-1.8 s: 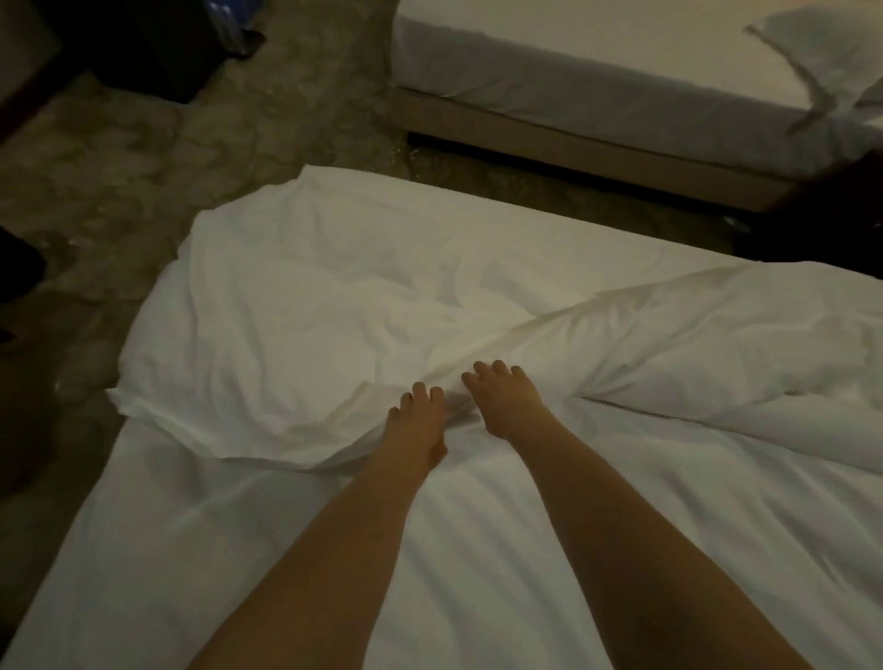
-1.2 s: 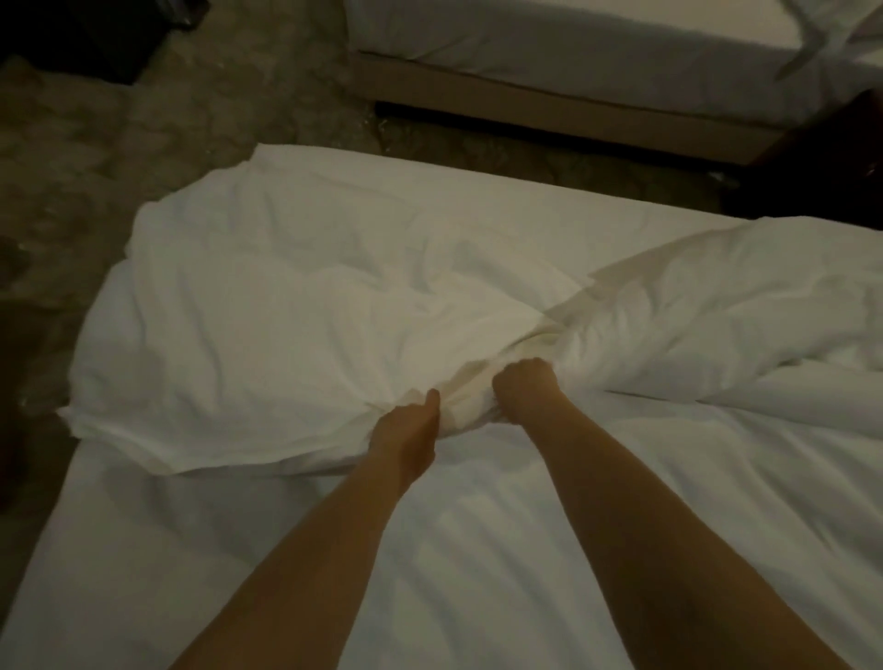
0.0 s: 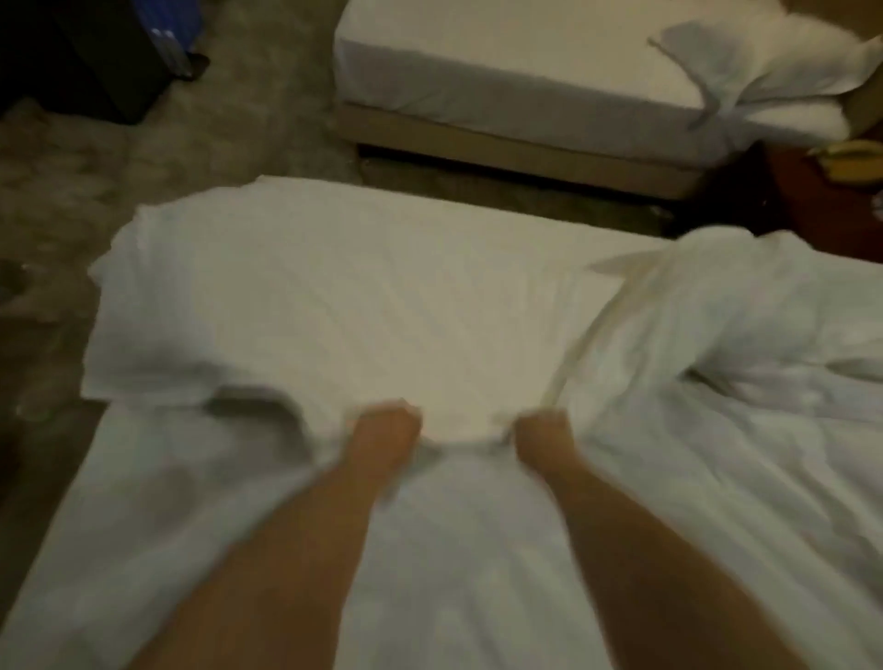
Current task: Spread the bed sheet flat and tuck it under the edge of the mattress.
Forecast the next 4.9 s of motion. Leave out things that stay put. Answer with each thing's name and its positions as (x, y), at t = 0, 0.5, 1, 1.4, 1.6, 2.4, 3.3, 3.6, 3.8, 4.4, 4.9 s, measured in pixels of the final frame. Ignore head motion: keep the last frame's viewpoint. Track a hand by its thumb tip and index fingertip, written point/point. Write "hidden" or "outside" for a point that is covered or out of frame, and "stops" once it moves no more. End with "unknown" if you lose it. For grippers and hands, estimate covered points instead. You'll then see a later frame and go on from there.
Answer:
white quilt: (469, 435) (444, 423) (499, 490) (512, 586) (599, 622) (657, 571) (548, 401) (545, 406) (556, 424) (611, 446) (648, 479)
left hand: (405, 423)/(409, 418) (366, 331)/(367, 321) (429, 426)/(428, 417) (411, 510)/(412, 489) (477, 559)/(469, 530) (577, 529)/(551, 506) (544, 462)/(518, 437) (551, 453)/(536, 443) (558, 462)/(539, 448) (598, 502)/(595, 483) (643, 506)/(624, 489)
right hand: (521, 422)/(517, 421) (516, 316)/(510, 306) (536, 436)/(526, 424) (571, 497)/(560, 479) (634, 524)/(617, 503) (671, 489)/(651, 476) (544, 443)/(538, 442) (561, 443)/(541, 422) (595, 432)/(584, 414) (667, 479)/(647, 455) (740, 493)/(724, 479)

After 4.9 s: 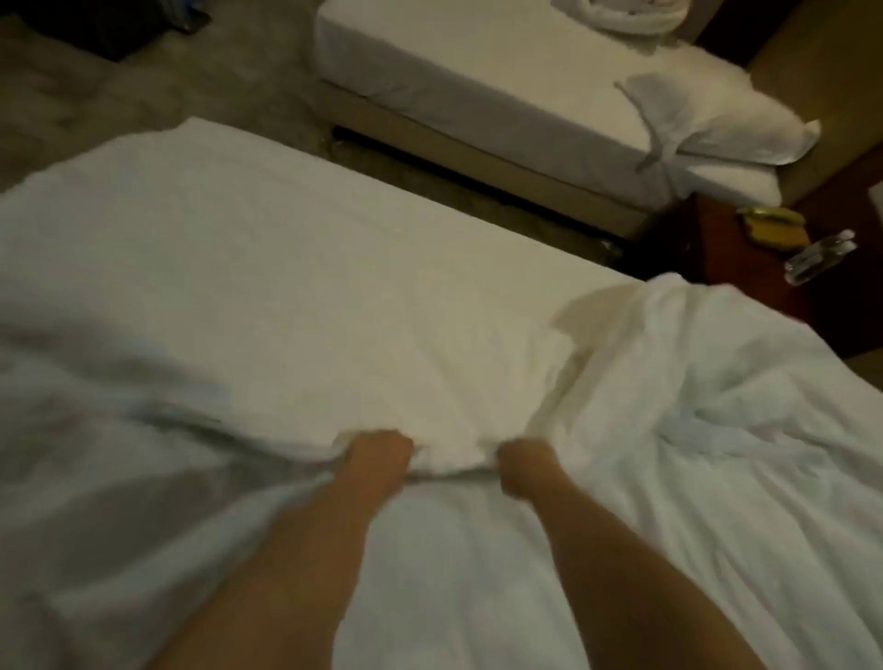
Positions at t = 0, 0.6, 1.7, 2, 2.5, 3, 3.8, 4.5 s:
white quilt: (428, 435) (405, 478) (576, 585) (470, 506) (441, 471) (490, 474) (600, 530) (583, 657)
left hand: (406, 455)/(404, 442) (369, 554)/(370, 530) (571, 549)/(551, 530) (532, 511)/(514, 488) (558, 477)/(513, 446) (597, 505)/(586, 482) (744, 469)/(721, 441) (684, 646)/(658, 610)
right hand: (509, 462)/(505, 451) (480, 554)/(478, 529) (669, 538)/(654, 527) (601, 479)/(587, 471) (568, 456)/(545, 435) (650, 463)/(632, 447) outside (806, 610)/(781, 581)

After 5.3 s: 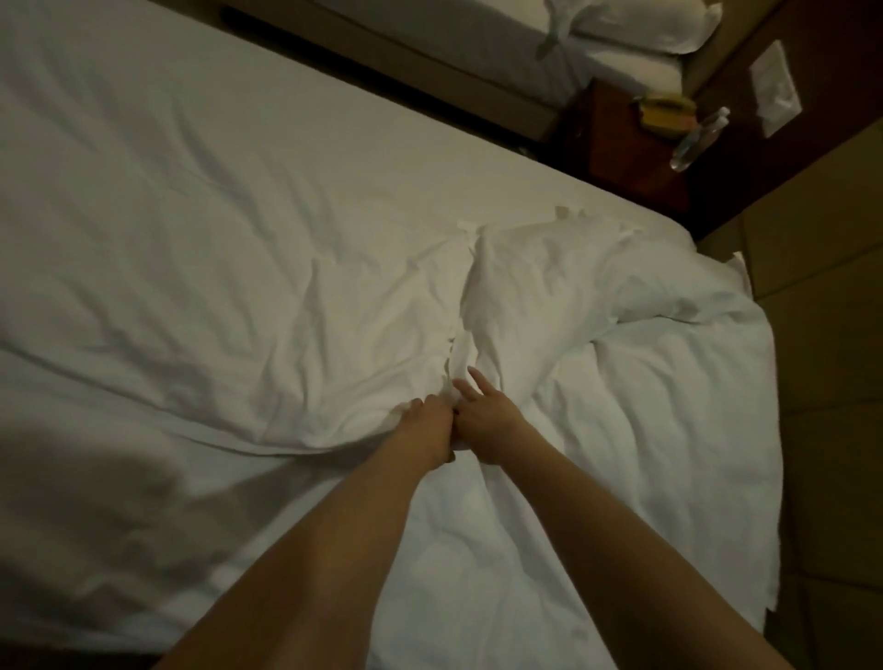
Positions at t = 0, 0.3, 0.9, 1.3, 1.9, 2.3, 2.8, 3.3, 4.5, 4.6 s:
white quilt: (310, 380) (322, 402) (349, 402) (366, 367) (395, 393) (391, 372) (433, 424) (415, 420) (447, 381) (447, 381)
left hand: (449, 442)/(446, 405) (438, 427)/(433, 411) (502, 414)/(483, 390) (509, 426)/(502, 411) (540, 439)/(533, 415) (593, 280)/(584, 252) (592, 450)/(578, 429) (611, 423)/(563, 393) (636, 402)/(627, 378) (635, 392)/(624, 365)
right hand: (455, 432)/(443, 414) (484, 407)/(471, 394) (513, 391)/(499, 384) (566, 402)/(548, 385) (602, 441)/(580, 426) (708, 230)/(703, 220) (603, 447)/(587, 438) (594, 391)/(585, 389) (639, 322)/(616, 303) (654, 319)/(624, 289)

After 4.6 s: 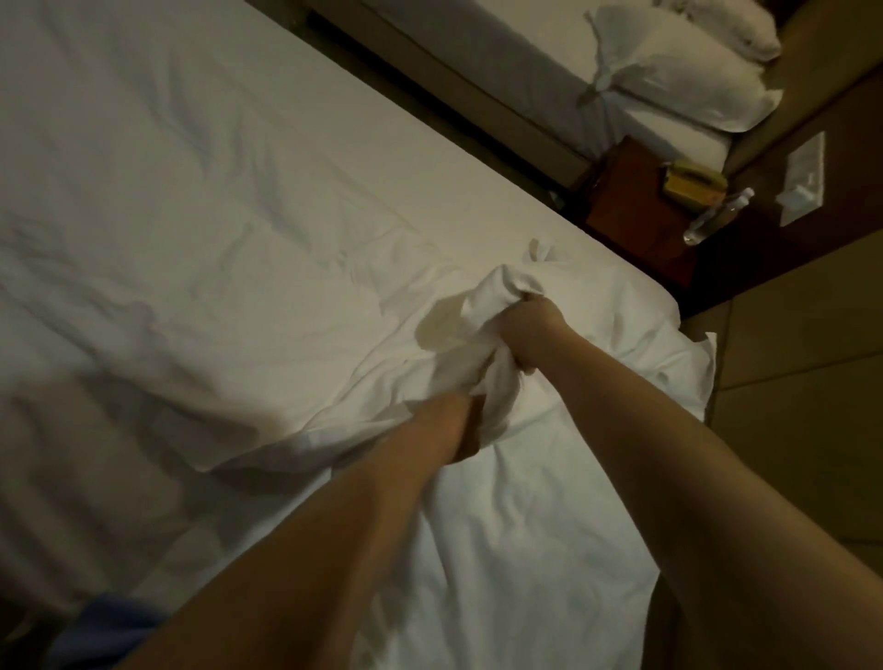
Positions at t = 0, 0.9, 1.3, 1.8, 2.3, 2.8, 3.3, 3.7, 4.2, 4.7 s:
white quilt: (262, 352) (270, 446) (213, 445) (267, 467) (315, 480) (359, 470) (348, 476) (362, 518) (439, 495) (518, 486)
left hand: (475, 428)/(482, 399) (463, 501)/(476, 472) (435, 521)/(448, 479) (453, 564)/(452, 520) (471, 572)/(471, 531) (506, 587)/(506, 561) (541, 494)/(532, 470) (523, 615)/(520, 591) (610, 565)/(603, 524) (737, 570)/(691, 494)
right hand: (518, 356)/(505, 318) (557, 484)/(546, 458) (551, 547)/(560, 464) (553, 565)/(555, 543) (582, 585)/(568, 559) (638, 639)/(629, 612) (774, 507)/(788, 469) (619, 652)/(611, 622) (677, 578)/(648, 528) (734, 536)/(710, 472)

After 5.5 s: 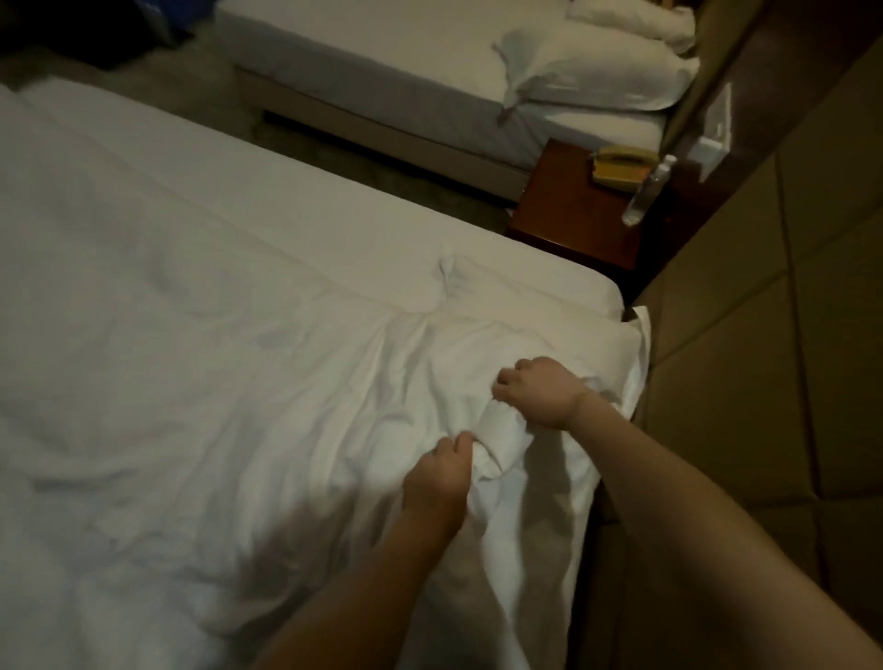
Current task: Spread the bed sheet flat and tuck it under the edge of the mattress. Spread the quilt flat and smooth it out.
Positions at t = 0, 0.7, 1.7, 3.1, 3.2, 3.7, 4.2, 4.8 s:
white quilt: (221, 414) (255, 440) (272, 502) (197, 277) stops
left hand: (452, 452)/(460, 444) (611, 557)/(600, 487) outside/(444, 570) (313, 663)/(346, 611) outside/(327, 627) outside outside outside
right hand: (526, 415)/(511, 401) (676, 390)/(654, 362) (455, 631)/(490, 560) outside/(491, 653) outside/(468, 630) outside/(110, 642) outside outside

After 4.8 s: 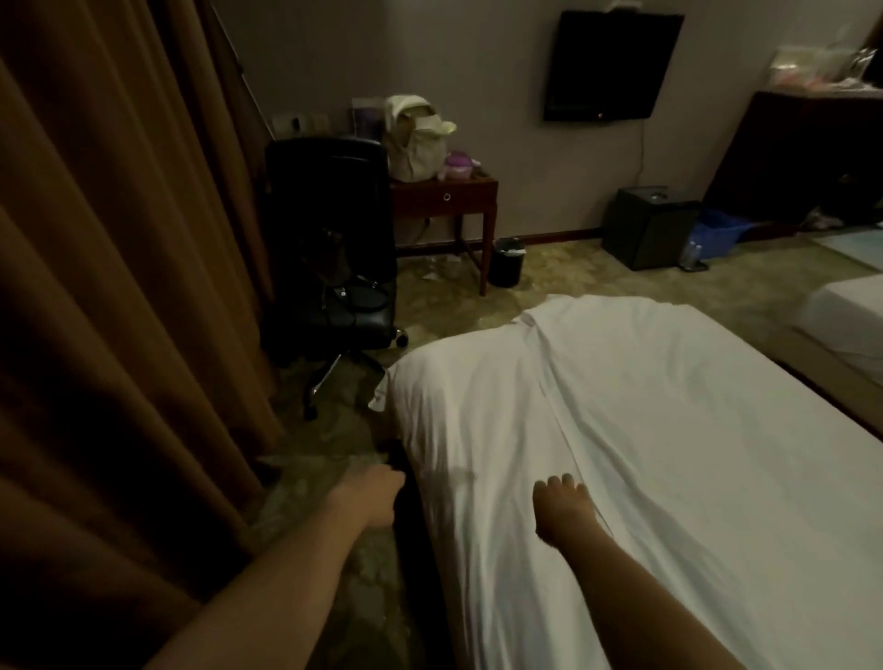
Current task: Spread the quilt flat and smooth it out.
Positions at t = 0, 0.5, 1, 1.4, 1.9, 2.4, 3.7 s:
white quilt: (662, 477) (662, 477) (662, 477) (662, 477) (662, 477) (662, 477) (451, 342)
left hand: (388, 501)/(395, 483) (370, 332)/(378, 331) (406, 250)/(411, 253) (476, 224)/(483, 228) (537, 262)/(546, 275) (444, 273)/(434, 288) (407, 319)/(389, 327)
right hand: (545, 506)/(540, 489) (463, 342)/(462, 338) (461, 264)/(464, 264) (505, 245)/(511, 245) (514, 292)/(523, 300) (404, 279)/(402, 292) (401, 308)/(388, 317)

